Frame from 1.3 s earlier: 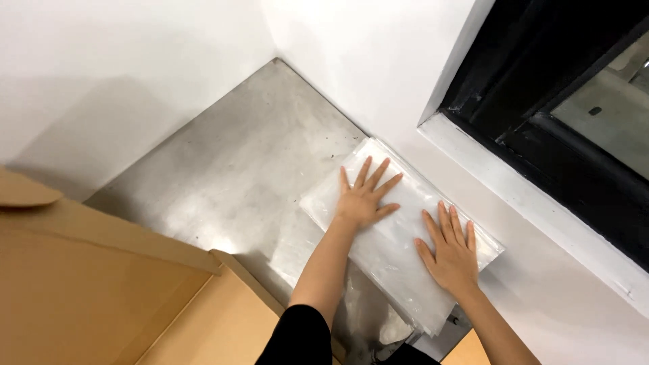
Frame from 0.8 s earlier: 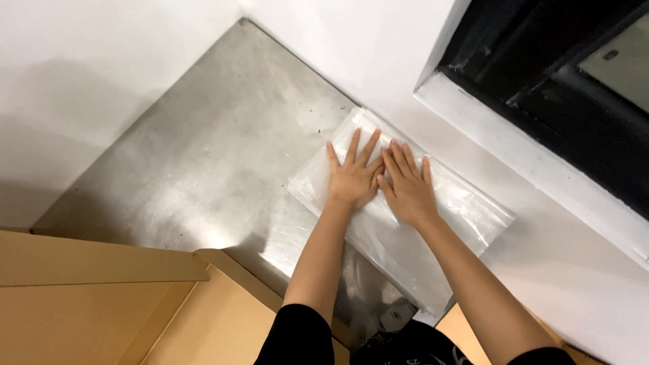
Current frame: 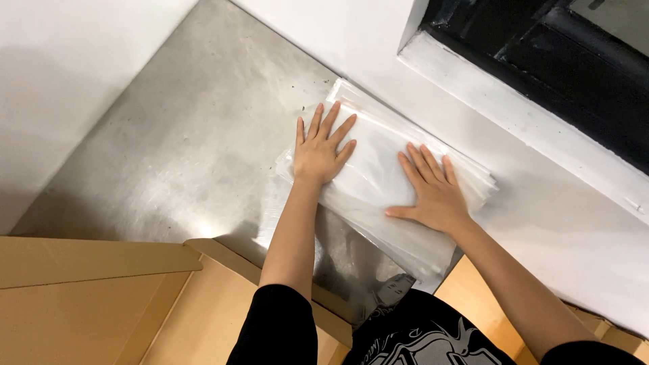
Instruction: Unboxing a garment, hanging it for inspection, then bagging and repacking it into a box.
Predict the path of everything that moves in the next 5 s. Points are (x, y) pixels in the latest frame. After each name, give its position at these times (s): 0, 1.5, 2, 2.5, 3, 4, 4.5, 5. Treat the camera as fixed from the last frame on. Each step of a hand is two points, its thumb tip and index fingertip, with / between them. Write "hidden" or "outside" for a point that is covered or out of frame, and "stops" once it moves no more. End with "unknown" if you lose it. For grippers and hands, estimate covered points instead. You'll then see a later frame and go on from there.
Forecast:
brown cardboard mailer box: (167, 304) (167, 304) (167, 304) (185, 283) (169, 257) (198, 290) (224, 280) (225, 282)
left hand: (356, 141)/(355, 117) (401, 254)/(383, 206) (230, 364)/(220, 349) outside outside outside outside outside
right hand: (380, 213)/(399, 155) (415, 259)/(429, 184) (315, 270)/(301, 239) outside/(42, 359) outside outside outside outside/(292, 334)

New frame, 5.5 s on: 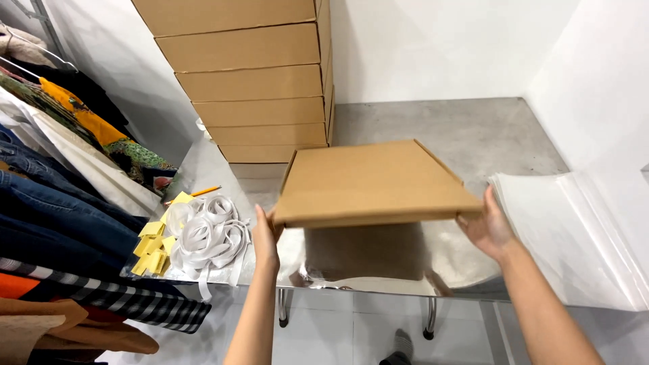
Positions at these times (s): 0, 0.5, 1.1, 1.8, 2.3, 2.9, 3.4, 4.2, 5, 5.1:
brown cardboard mailer box: (367, 189) (373, 169) (374, 174) (377, 172) (374, 181) (376, 194) (377, 134) outside outside outside
left hand: (257, 203)/(279, 204) (279, 153)/(262, 148) (277, 161)/(263, 158) (273, 170)/(257, 157) (239, 143)/(272, 135) (263, 202)/(261, 154) (231, 213)/(219, 186) (145, 10)/outside (229, 52)/(205, 15) (242, 101)/(221, 71)
right hand: (492, 183)/(456, 186) (471, 135)/(468, 135) (472, 152)/(475, 134) (476, 155)/(492, 129) (518, 134)/(479, 126) (489, 175)/(483, 163) (502, 204)/(535, 156) outside (289, 21)/outside (298, 64)/(297, 23)

